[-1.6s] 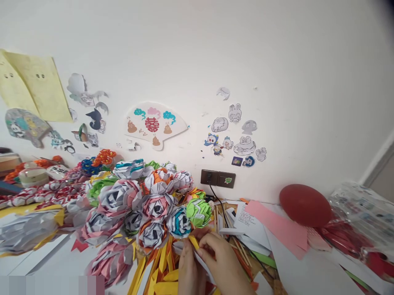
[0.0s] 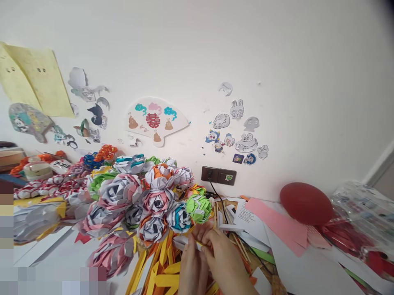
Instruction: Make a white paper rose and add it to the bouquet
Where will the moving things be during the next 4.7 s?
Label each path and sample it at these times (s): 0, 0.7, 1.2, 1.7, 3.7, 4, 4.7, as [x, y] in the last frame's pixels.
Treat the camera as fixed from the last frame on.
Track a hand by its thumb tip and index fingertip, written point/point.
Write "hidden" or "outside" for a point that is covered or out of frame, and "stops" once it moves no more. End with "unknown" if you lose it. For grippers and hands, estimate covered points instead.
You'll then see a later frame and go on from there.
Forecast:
bundle of folded white paper strips: [190, 243] [188, 242] [196, 251] [197, 251] [237, 267] [248, 290] outside
folded yellow paper strip: [199, 242] [199, 240] [197, 239] [191, 240] hidden hidden hidden
right hand: [209, 247]/[203, 247] [208, 246]/[200, 249] [210, 241]/[202, 239] [213, 267]/[209, 261] [242, 283]/[237, 279] outside outside

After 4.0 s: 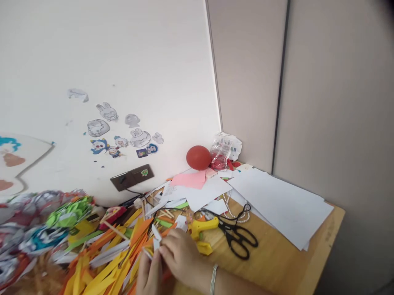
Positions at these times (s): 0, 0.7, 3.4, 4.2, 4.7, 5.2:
bundle of folded white paper strips: [155, 242] [161, 249] [140, 269] [153, 264] [150, 272] [153, 268]
left hand: [168, 267]/[159, 256] [169, 252]/[171, 265] unknown
right hand: [161, 248]/[162, 255] [169, 243]/[164, 249] [124, 243]/[126, 250] [157, 257]/[149, 238] [153, 262]/[140, 252] outside/[147, 241]

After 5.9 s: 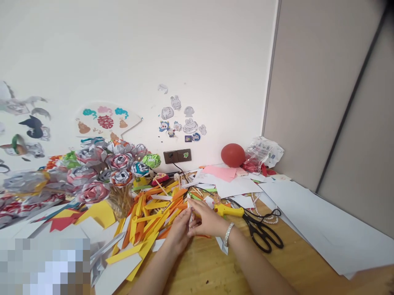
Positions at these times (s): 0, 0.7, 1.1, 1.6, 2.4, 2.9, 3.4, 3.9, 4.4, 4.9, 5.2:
bundle of folded white paper strips: [190, 211] [195, 206] stops
left hand: [194, 207]/[194, 216] [196, 209]/[200, 214] [198, 210]/[201, 216] [199, 211]/[201, 216] [197, 207]/[198, 219] [197, 207]/[198, 219] [200, 208]/[199, 217] stops
right hand: [189, 236]/[187, 198] [199, 200]/[199, 208] [198, 202]/[199, 212] [196, 200]/[199, 210] [196, 201]/[200, 209] [197, 201]/[199, 210] [198, 201]/[200, 209] [198, 201]/[201, 209] [199, 200]/[200, 208] [198, 198]/[198, 205] [198, 199]/[197, 204]

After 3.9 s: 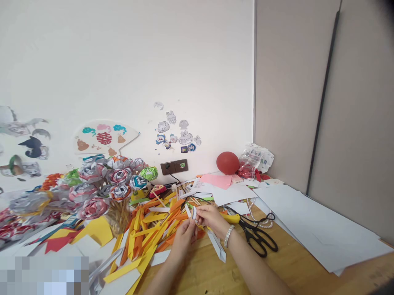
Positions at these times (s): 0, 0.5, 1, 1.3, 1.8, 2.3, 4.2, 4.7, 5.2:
bundle of folded white paper strips: [192, 215] [192, 214] [193, 214] [193, 214] [192, 215] [193, 219] [145, 215] [142, 217] [139, 218]
folded yellow paper strip: hidden hidden hidden hidden hidden hidden hidden [146, 233] [160, 207]
left hand: [197, 217]/[197, 227] [197, 217]/[197, 227] [198, 219]/[199, 227] [198, 219]/[199, 227] [200, 221]/[200, 227] [200, 221]/[200, 232] [149, 210]/[149, 219] unknown
right hand: [195, 210]/[198, 218] [195, 210]/[197, 217] [195, 208]/[195, 215] [195, 208]/[194, 214] [193, 210]/[194, 217] [194, 213]/[196, 220] [153, 214]/[150, 218] [151, 234]/[151, 233] [165, 208]/[160, 204]

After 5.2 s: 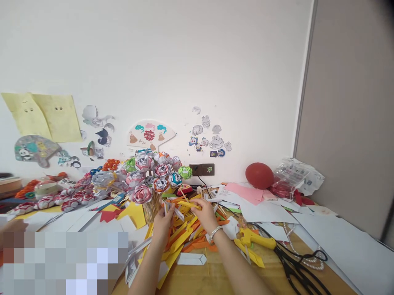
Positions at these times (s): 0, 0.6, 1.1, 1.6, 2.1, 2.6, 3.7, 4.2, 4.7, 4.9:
bundle of folded white paper strips: [172, 211] [177, 211] [181, 210] [176, 207] [177, 206] [176, 209] [175, 208] [170, 206] [162, 206] [161, 207]
folded yellow paper strip: [190, 205] [183, 207] [191, 206] [185, 205] [187, 208] [187, 211] [186, 211] [182, 211] hidden hidden
left hand: [175, 203]/[172, 212] [180, 204]/[177, 217] [185, 205]/[180, 216] [184, 203]/[179, 214] [184, 204]/[184, 215] [184, 205]/[184, 216] [182, 205]/[183, 216] [178, 203]/[176, 213] [171, 203]/[165, 213] [171, 204]/[166, 214]
right hand: [194, 207]/[189, 202] [188, 211]/[180, 207] [189, 207]/[186, 206] [186, 209]/[184, 208] [189, 211]/[188, 215] [191, 215]/[191, 221] [190, 215]/[182, 206] [189, 215]/[184, 206] [189, 230]/[184, 230] [190, 230]/[186, 232]

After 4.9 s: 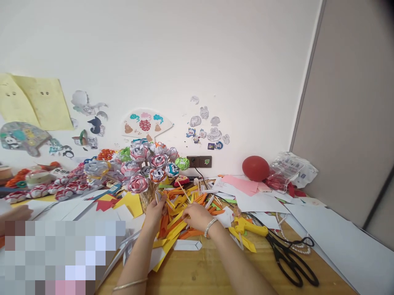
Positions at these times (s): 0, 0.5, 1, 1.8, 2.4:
bundle of folded white paper strips: [158, 197] [161, 197] [164, 197] [181, 202] [196, 205]
folded white paper strip: [188, 245] [188, 245] [183, 249] [188, 243] [209, 219]
left hand: [168, 194]/[162, 204] [169, 193]/[167, 202] [173, 194]/[170, 204] [189, 201]/[183, 210] [205, 205]/[198, 214]
right hand: [186, 219]/[182, 221] [186, 249]/[185, 240] [187, 258]/[190, 251] [193, 244]/[192, 243] [206, 212]/[205, 216]

